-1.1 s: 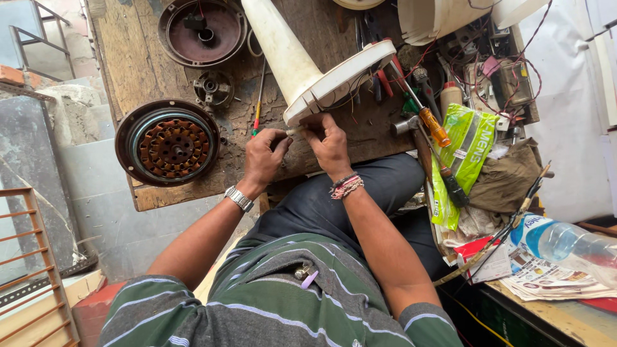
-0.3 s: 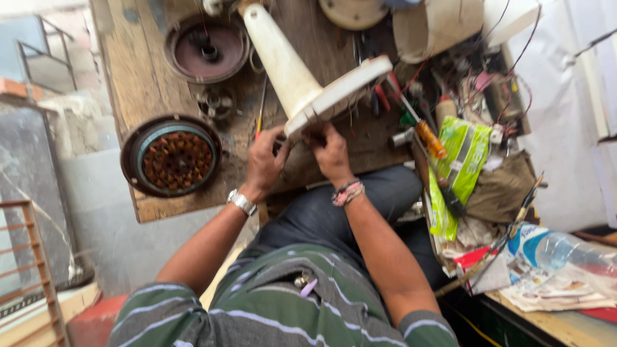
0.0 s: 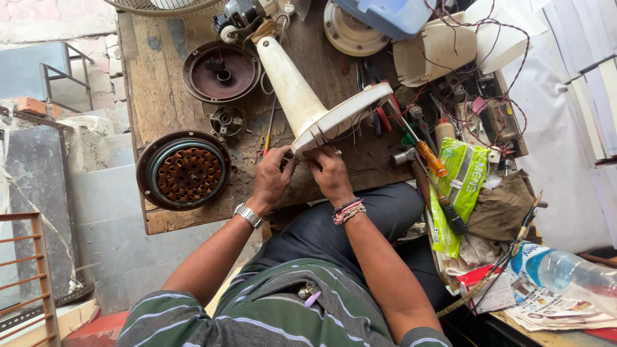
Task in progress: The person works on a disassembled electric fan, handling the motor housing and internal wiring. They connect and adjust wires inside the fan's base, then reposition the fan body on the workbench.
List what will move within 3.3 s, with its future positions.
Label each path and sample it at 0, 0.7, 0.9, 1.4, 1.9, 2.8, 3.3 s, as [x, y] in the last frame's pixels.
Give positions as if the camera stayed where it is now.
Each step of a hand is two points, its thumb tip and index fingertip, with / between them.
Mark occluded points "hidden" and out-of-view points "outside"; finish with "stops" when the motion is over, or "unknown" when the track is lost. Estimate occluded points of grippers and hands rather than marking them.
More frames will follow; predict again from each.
left hand: [295, 160]/[292, 148] [296, 166]/[292, 147] [298, 166]/[294, 146] [299, 166]/[293, 145] [301, 157]/[295, 145] [300, 163]/[292, 145] [304, 148]/[294, 149]
right hand: [309, 162]/[305, 153] [319, 160]/[311, 151] [315, 155]/[310, 149] [315, 155]/[310, 149] [312, 150]/[307, 144] [351, 180]/[350, 159] [357, 171]/[358, 159]

